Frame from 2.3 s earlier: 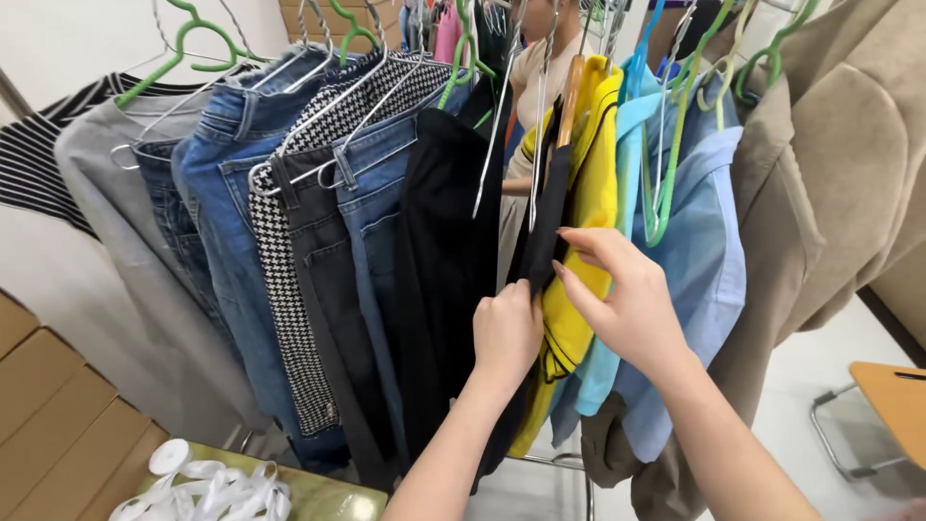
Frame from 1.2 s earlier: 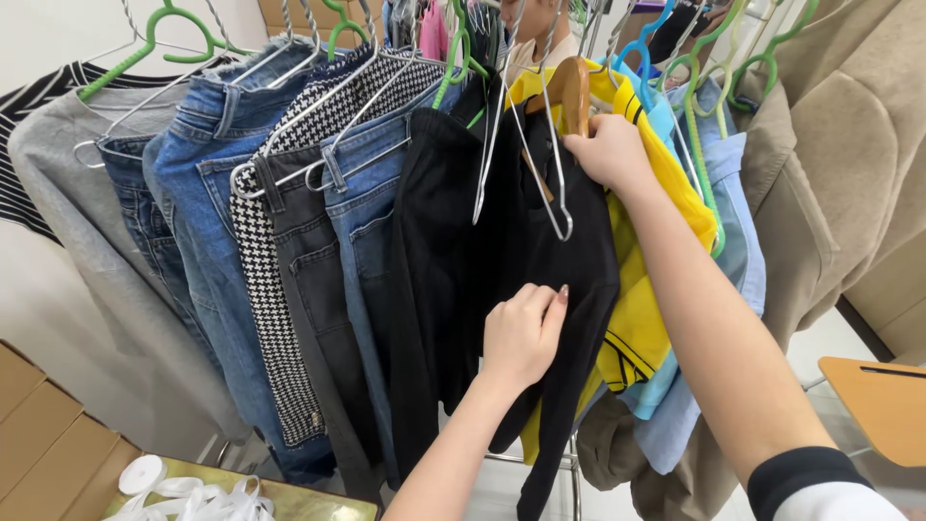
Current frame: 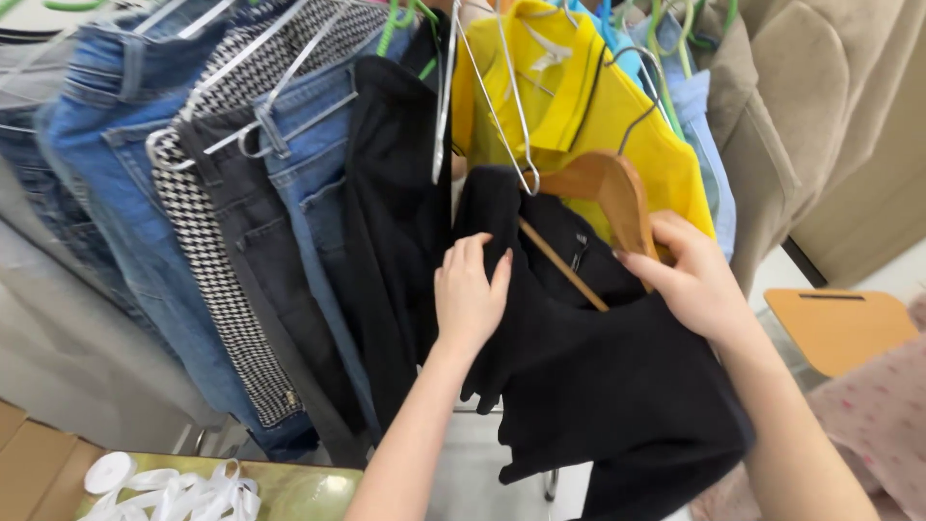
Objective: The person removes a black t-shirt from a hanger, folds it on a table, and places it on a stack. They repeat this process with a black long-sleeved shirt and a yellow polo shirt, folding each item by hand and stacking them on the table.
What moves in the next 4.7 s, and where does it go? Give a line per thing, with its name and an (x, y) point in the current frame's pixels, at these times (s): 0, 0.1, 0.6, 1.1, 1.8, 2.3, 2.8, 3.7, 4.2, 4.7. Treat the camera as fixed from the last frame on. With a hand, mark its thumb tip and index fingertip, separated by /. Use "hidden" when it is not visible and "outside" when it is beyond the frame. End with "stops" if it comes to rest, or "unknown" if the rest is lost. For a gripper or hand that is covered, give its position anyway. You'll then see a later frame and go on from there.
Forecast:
black long-sleeved shirt: (600, 376) (615, 397) (658, 504) outside outside outside outside outside (473, 481) (472, 448)
wooden hanger: (600, 195) (620, 223) (674, 336) (738, 403) (841, 477) (830, 472) (785, 452) (923, 386) (796, 258) (605, 89)
left hand: (507, 255)/(490, 238) (511, 259)/(488, 232) (539, 318)/(536, 301) (595, 409)/(586, 398) (546, 458)/(533, 469) (491, 439)/(483, 466) (456, 432)/(421, 477) (531, 405)/(502, 429) (492, 357)/(467, 385) (473, 326)/(454, 351)
right hand: (620, 254)/(633, 253) (640, 285)/(646, 281) (701, 393)/(690, 384) (736, 427)/(735, 439) (824, 481)/(811, 479) (827, 480)/(821, 488) (790, 467)/(789, 478) (898, 403)/(863, 441) (794, 282)/(773, 341) (601, 49)/(639, 66)

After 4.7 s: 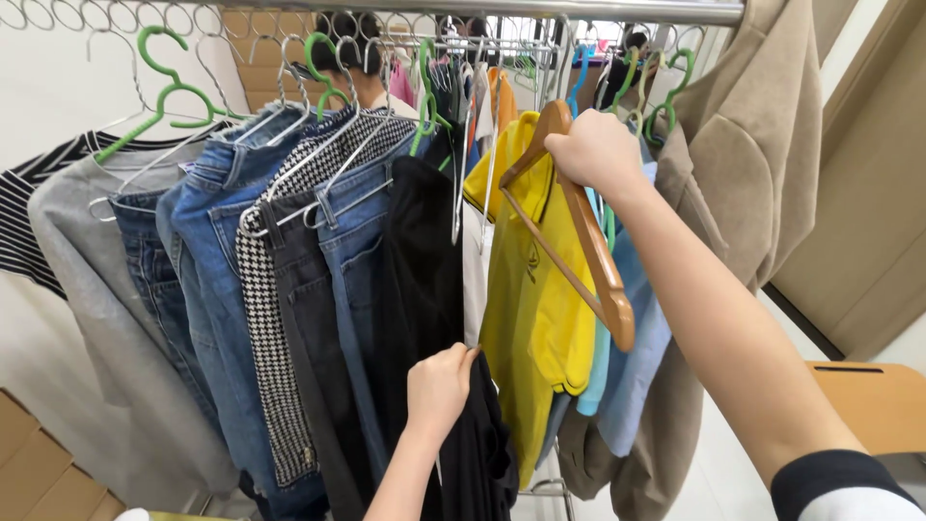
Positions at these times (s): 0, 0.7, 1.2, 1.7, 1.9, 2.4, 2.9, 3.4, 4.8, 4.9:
black long-sleeved shirt: (475, 456) (452, 438) (443, 451) (445, 496) (439, 520) outside outside outside outside outside
wooden hanger: (561, 166) (532, 175) (533, 280) (533, 280) (533, 280) (533, 280) hidden hidden hidden hidden
left hand: (475, 349)/(459, 371) (470, 345)/(455, 364) (452, 344)/(442, 361) (453, 368)/(449, 387) (412, 398)/(409, 413) (374, 495)/(372, 520) outside outside unknown
right hand: (557, 141)/(582, 152) (524, 139)/(540, 147) (570, 304)/(571, 325) outside/(493, 474) (505, 495)/(498, 487) (526, 420)/(521, 430) (533, 460)/(534, 472) outside outside outside

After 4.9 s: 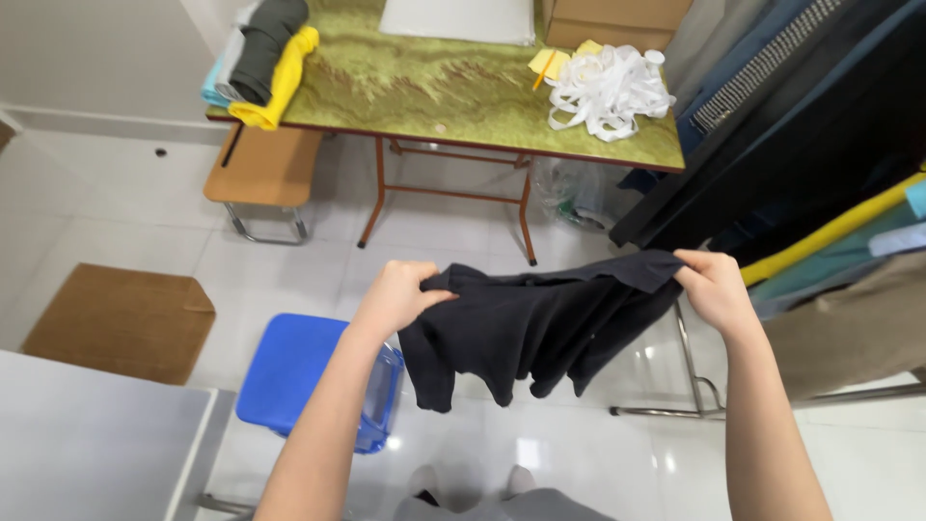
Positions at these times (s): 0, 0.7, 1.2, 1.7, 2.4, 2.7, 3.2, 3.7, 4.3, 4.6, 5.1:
black long-sleeved shirt: (532, 321) (435, 286) (436, 170) outside outside outside (432, 43) (425, 37) (424, 28) (432, 36) (440, 37)
left hand: (447, 299)/(433, 290) (352, 234)/(346, 231) (363, 103)/(348, 114) outside outside outside (389, 70)/(391, 66) (367, 78)/(349, 74) (380, 44)/(379, 56) (388, 30)/(390, 42) (413, 16)/(413, 20)
right hand: (674, 266)/(667, 277) (565, 231)/(557, 246) (555, 92)/(552, 101) outside outside outside (492, 48)/(492, 48) (461, 28)/(464, 31) (375, 44)/(388, 57) (394, 68)/(396, 72) (468, 25)/(481, 18)

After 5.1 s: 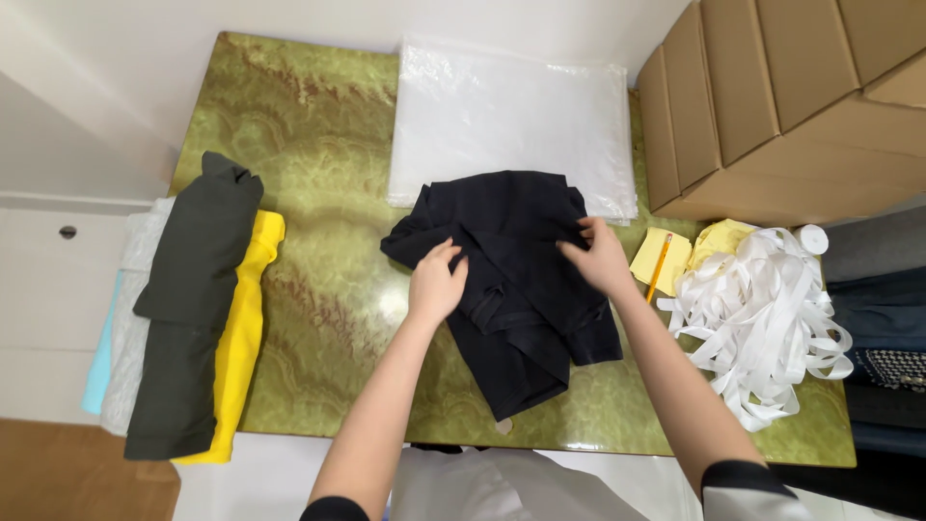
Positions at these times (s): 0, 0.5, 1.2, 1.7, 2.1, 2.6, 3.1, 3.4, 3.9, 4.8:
black long-sleeved shirt: (509, 282) (505, 275) (515, 261) (520, 259) (526, 261) (523, 273) (528, 292) (521, 275) (525, 288) (514, 296)
left hand: (463, 258)/(460, 249) (463, 278)/(457, 256) (434, 251)/(406, 213) (439, 233)/(430, 221) (438, 238)/(437, 200) (451, 237)/(443, 182) (440, 245)/(449, 233) (450, 231)/(453, 229) (473, 275)/(460, 258) (466, 286)/(470, 278)
right hand: (558, 251)/(576, 227) (552, 287)/(558, 284) (569, 224)/(584, 195) (600, 209)/(606, 205) (577, 215)/(584, 167) (559, 224)/(556, 186) (570, 233)/(564, 208) (586, 250)/(585, 228) (578, 251)/(591, 248) (569, 295)/(560, 267)

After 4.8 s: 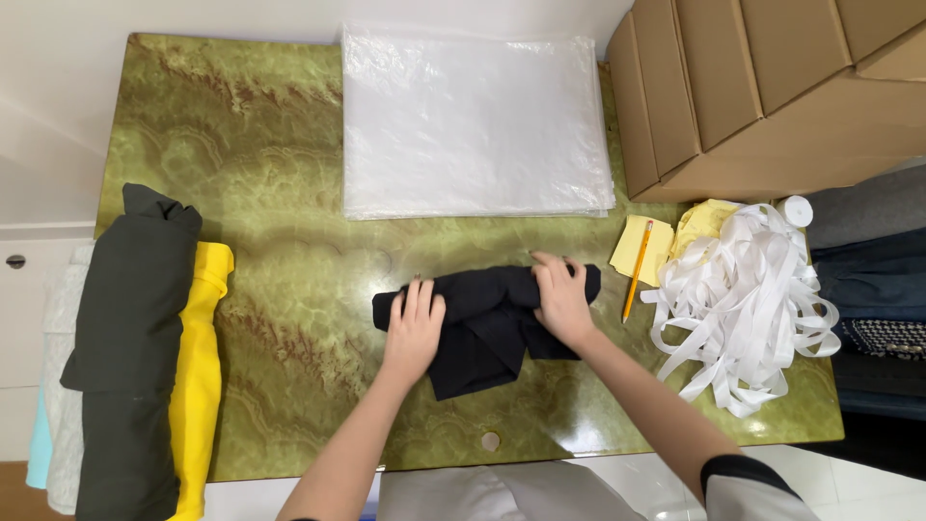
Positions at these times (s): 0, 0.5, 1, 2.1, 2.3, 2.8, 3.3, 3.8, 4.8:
black long-sleeved shirt: (488, 311) (488, 317) (486, 323) (495, 358) (496, 363) (494, 364) (464, 358) (400, 361) (252, 374)
left hand: (434, 308)/(438, 298) (446, 320)/(436, 321) (440, 329)/(439, 286) (471, 386)/(457, 380) (472, 391)/(466, 355) (467, 396)/(452, 353) (435, 404)/(408, 383) (381, 440)/(368, 386) (240, 445)/(225, 405)
right hand: (546, 302)/(535, 274) (529, 310)/(536, 289) (520, 324)/(519, 280) (525, 383)/(534, 352) (521, 388)/(513, 346) (528, 399)/(514, 349) (498, 375)/(476, 338) (392, 386)/(403, 320) (218, 404)/(210, 334)

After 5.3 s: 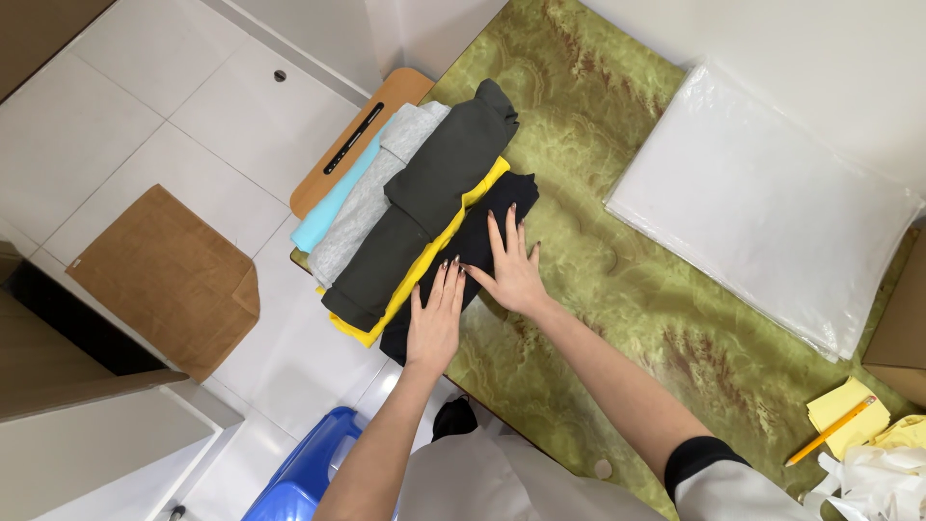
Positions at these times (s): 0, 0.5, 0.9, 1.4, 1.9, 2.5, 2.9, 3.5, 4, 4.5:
left hand: (449, 308)/(462, 272) (466, 313)/(463, 274) (472, 317)/(465, 276) (477, 323)/(465, 279) (543, 342)/(527, 296) (747, 494)/(737, 442) outside outside outside outside
right hand: (465, 267)/(489, 212) (466, 269)/(489, 215) (472, 280)/(481, 233) (491, 288)/(499, 247) (597, 351)/(613, 314) outside/(876, 495) outside outside outside outside

